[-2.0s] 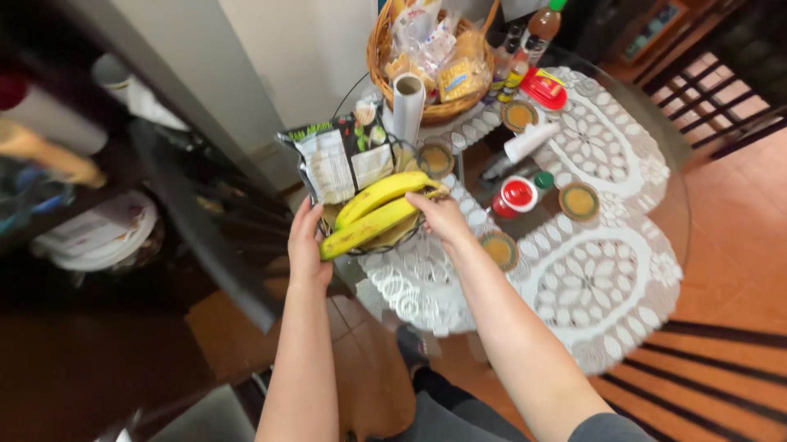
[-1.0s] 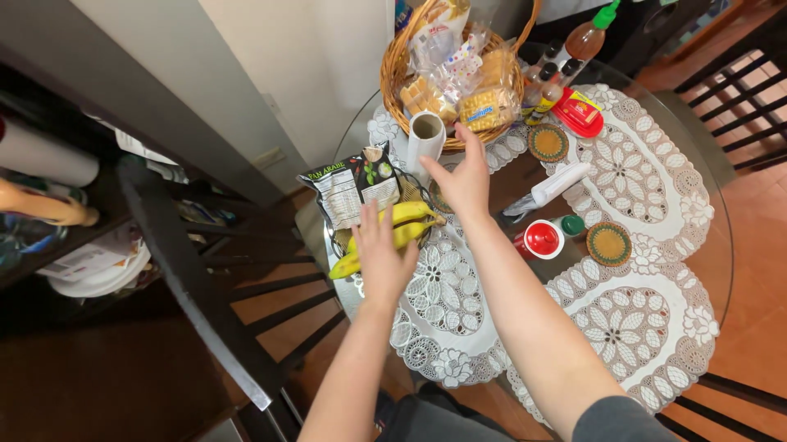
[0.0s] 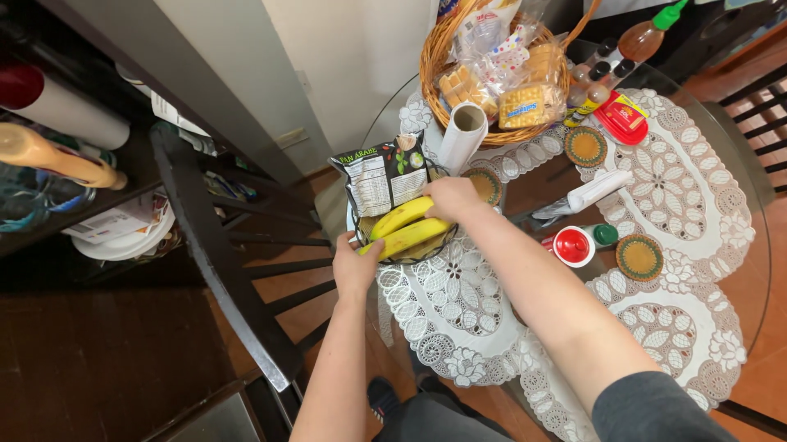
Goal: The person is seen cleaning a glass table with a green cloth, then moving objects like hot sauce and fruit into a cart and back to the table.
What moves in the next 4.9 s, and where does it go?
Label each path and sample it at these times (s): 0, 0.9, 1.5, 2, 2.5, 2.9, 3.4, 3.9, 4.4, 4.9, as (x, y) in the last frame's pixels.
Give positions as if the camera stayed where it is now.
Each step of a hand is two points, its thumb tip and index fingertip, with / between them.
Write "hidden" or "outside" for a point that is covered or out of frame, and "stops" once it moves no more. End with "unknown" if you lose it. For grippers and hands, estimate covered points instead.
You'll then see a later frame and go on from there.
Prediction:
left hand: (380, 242)/(351, 233) (368, 228)/(331, 222) (327, 257)/(358, 239) (282, 360)/(299, 334) outside outside outside outside outside unknown
right hand: (432, 217)/(427, 197) (459, 200)/(468, 190) (442, 223)/(382, 229) (314, 418)/(240, 412) outside outside outside outside outside outside

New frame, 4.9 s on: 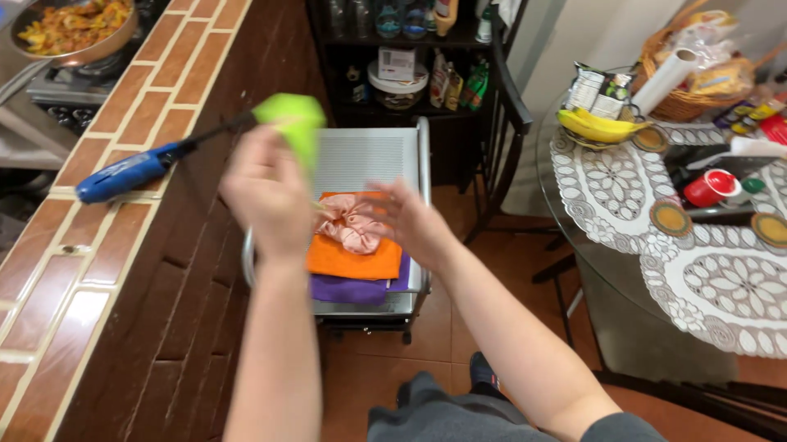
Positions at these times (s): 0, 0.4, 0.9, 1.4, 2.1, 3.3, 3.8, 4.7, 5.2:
lime green cloth: (293, 126) (474, 183) (462, 199) (480, 215) (500, 191) (515, 226) (549, 238) (645, 252) (590, 270)
left hand: (282, 133)/(290, 121) (421, 186)/(410, 172) (455, 183)/(459, 173) (468, 223)/(467, 197) (454, 169)/(471, 162) (466, 182)/(486, 192) (529, 210)/(536, 199) (578, 236)/(572, 234) (590, 259)/(574, 243)
right hand: (388, 189)/(360, 195) (489, 185)/(464, 161) (483, 219)/(475, 199) (536, 192)/(517, 189) (546, 192)/(540, 173) (571, 191)/(556, 191) (607, 228)/(583, 213) (665, 247)/(660, 240) (581, 280)/(585, 255)

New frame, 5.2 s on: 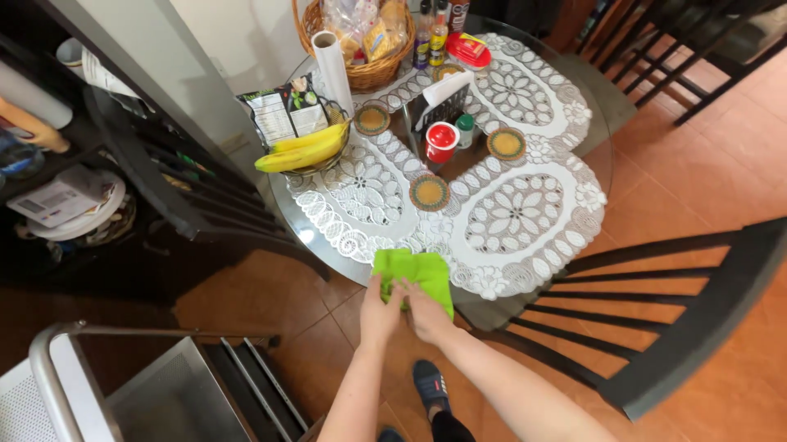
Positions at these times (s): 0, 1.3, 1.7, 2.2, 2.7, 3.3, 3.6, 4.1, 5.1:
lime green cloth: (414, 276) outside outside outside outside (632, 393) (690, 334) (719, 319) (732, 265)
left hand: (399, 286)/(378, 270) outside outside outside outside (648, 419)/(623, 369) (644, 431)/(612, 398) (613, 429)/(589, 420) (625, 410)/(599, 398)
right hand: (408, 306)/(395, 277) outside outside outside outside/(621, 435) (644, 388)/(633, 372) (711, 324)/(698, 306) (740, 317)/(739, 298) (736, 263)/(750, 247)

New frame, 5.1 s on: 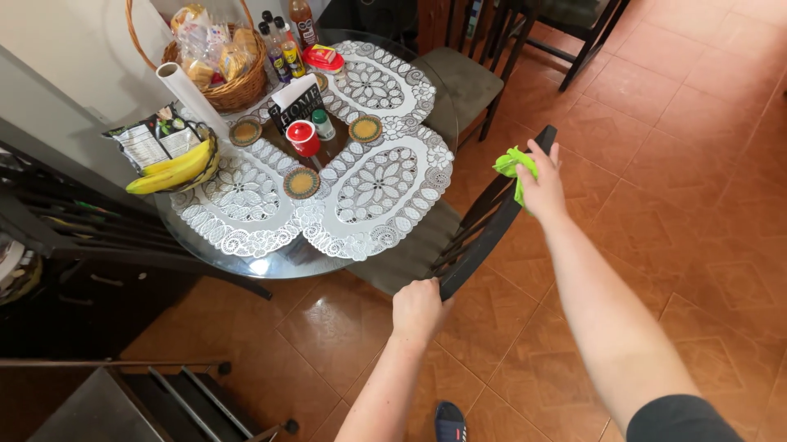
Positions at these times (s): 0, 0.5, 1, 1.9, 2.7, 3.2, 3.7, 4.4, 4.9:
lime green cloth: (516, 169) (480, 225) (416, 259) (376, 197) (357, 194) (342, 208) (289, 258) (223, 231) (278, 281)
left hand: (452, 295)/(435, 293) (457, 286)/(441, 290) (394, 255)/(363, 211) (332, 239)/(312, 216) (338, 233)/(312, 208) (308, 232)/(282, 210) (242, 248)/(223, 239) (203, 252)/(188, 247) (196, 272)/(204, 263)
right hand: (517, 167)/(522, 153) (481, 233)/(496, 202) (435, 243)/(426, 232) (375, 193)/(393, 178) (347, 212)/(344, 190) (336, 222)/(333, 205) (287, 271)/(278, 260) (223, 247)/(206, 236) (275, 293)/(263, 280)

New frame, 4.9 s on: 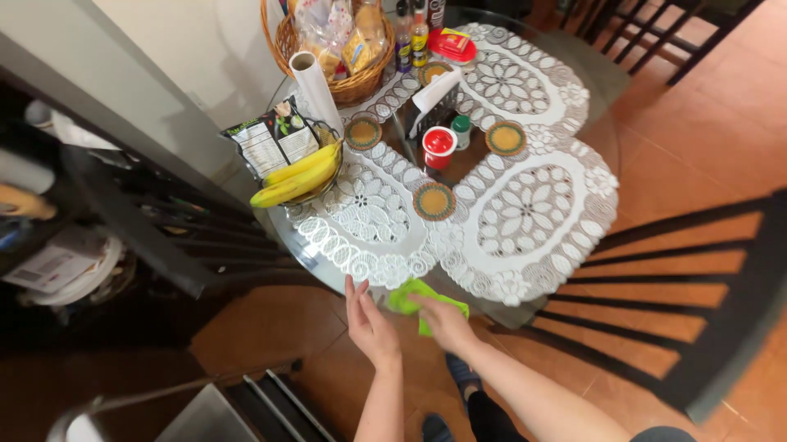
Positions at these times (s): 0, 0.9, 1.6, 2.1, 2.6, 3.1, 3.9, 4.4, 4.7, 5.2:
lime green cloth: (425, 304) (713, 277) outside (730, 112) (623, 131) (599, 108) (575, 46) (516, 15) (546, 29) (607, 71)
left hand: (364, 294)/(367, 282) (681, 269)/(637, 222) outside (690, 107)/(656, 82) (576, 156)/(539, 152) (568, 135)/(534, 132) (594, 103)/(544, 95) (598, 84)/(534, 82) (601, 86)/(541, 88) (635, 67)/(595, 74)
right hand: (421, 318)/(408, 300) (757, 265)/(725, 255) outside (754, 100)/(732, 95) (631, 112)/(615, 122) (604, 94)/(588, 104) (571, 63)/(562, 46) (515, 29)/(504, 13) (544, 44)/(535, 25) (615, 83)/(603, 67)

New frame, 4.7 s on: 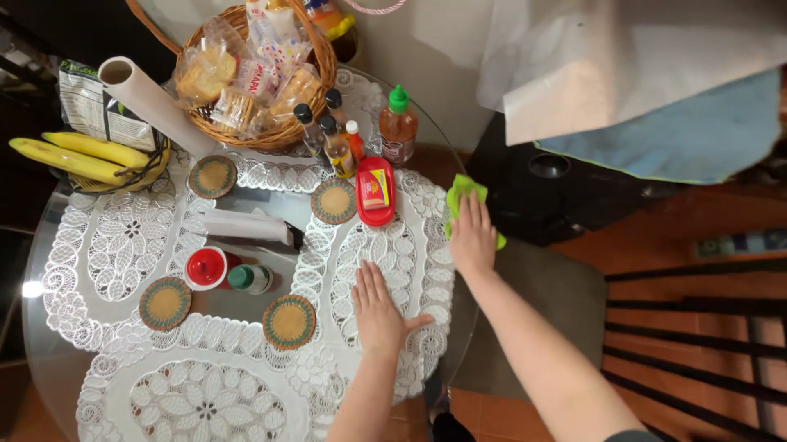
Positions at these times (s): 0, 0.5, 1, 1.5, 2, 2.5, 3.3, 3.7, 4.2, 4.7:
lime green cloth: (471, 209) (460, 314) outside outside outside outside outside outside outside outside
left hand: (435, 323)/(370, 266) (415, 353)/(359, 318) outside unknown
right hand: (453, 221)/(465, 194) (452, 333)/(461, 306) (243, 432)/(225, 396) outside outside outside outside outside outside outside

